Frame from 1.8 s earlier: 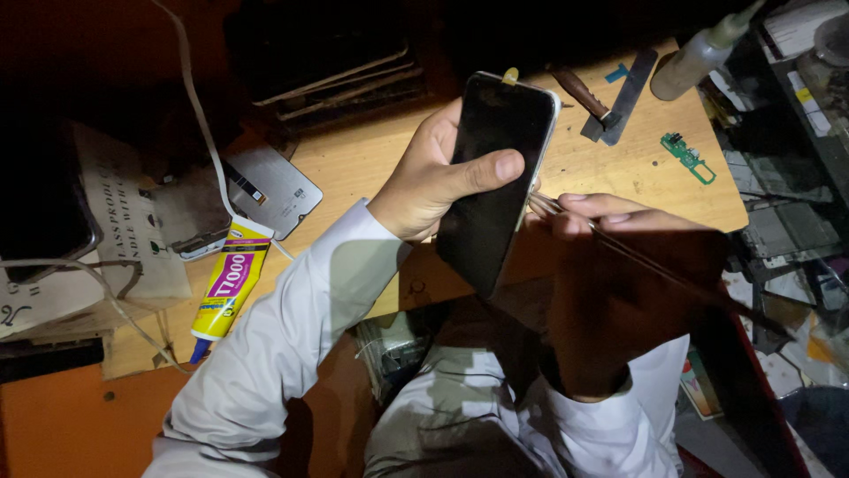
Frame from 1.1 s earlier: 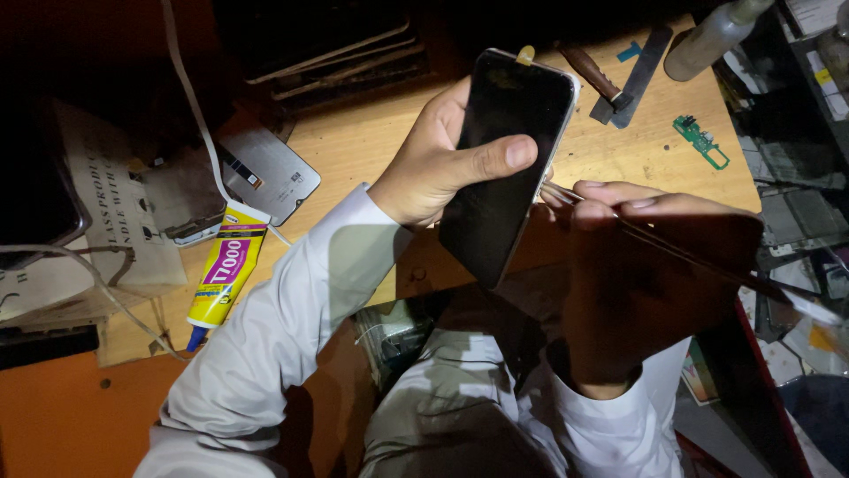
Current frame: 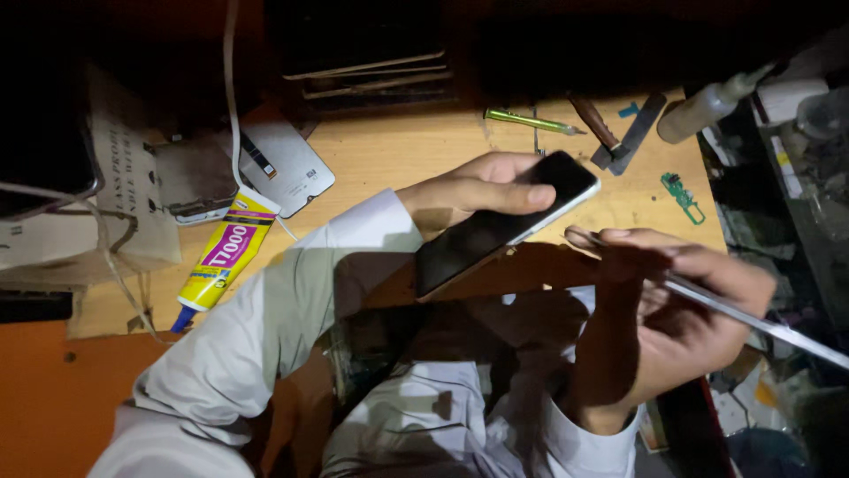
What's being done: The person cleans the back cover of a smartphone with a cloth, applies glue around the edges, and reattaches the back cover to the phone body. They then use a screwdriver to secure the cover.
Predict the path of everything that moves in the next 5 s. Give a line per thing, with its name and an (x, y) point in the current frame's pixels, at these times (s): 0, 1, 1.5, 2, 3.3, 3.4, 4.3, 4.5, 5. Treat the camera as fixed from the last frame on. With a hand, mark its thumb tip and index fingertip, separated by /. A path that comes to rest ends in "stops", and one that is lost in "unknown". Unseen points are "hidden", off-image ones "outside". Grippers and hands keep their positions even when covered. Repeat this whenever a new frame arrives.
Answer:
black-screen smartphone with silver frame: (505, 226) (503, 223) (507, 245) (557, 274) (534, 282) (537, 285) (528, 288) stops
long metal tweezers: (703, 296) (614, 317) (692, 283) (733, 355) (693, 340) (695, 349) (669, 348) stops
left hand: (542, 198)/(572, 194) (536, 194)/(557, 208) (546, 223)/(572, 227) (576, 229)/(595, 222) (494, 284)/(503, 268) (494, 287)/(503, 268) (480, 299)/(506, 275) (485, 304)/(506, 274) (490, 299)/(505, 276)
right hand: (629, 240)/(676, 256) (540, 267)/(584, 261) (632, 247)/(654, 237) (642, 294)/(661, 286) (627, 320)/(679, 324) (618, 318)/(665, 327) (592, 313)/(637, 325) stops

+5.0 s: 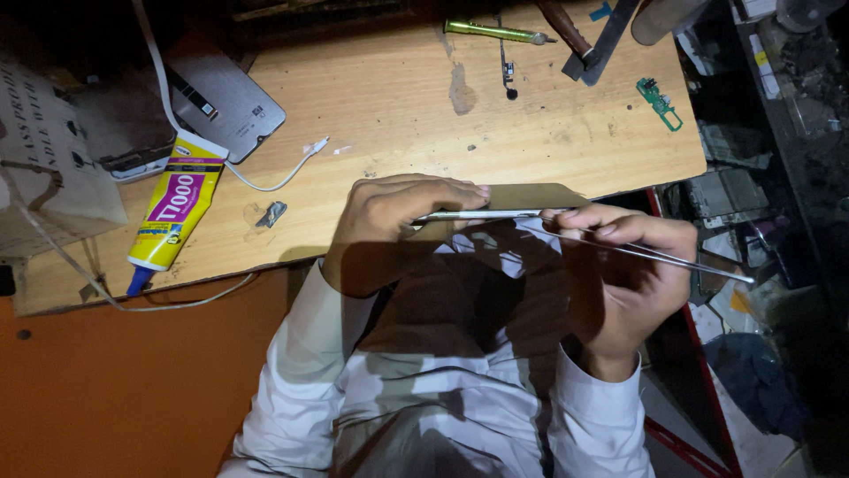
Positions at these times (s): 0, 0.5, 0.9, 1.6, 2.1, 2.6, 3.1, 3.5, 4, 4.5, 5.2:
long metal tweezers: (639, 252) (634, 251) (637, 252) (667, 243) (641, 262) (641, 257) (637, 246) (646, 255) (636, 255) (638, 252) (618, 302)
right hand: (565, 231)/(613, 234) (561, 228)/(609, 236) (560, 235)/(610, 235) (608, 224)/(658, 222) (566, 235)/(623, 235) (562, 235)/(617, 238) (571, 232)/(616, 233) (572, 230)/(624, 239) (558, 234)/(614, 237) (574, 227)/(620, 234) (568, 255)/(612, 262)

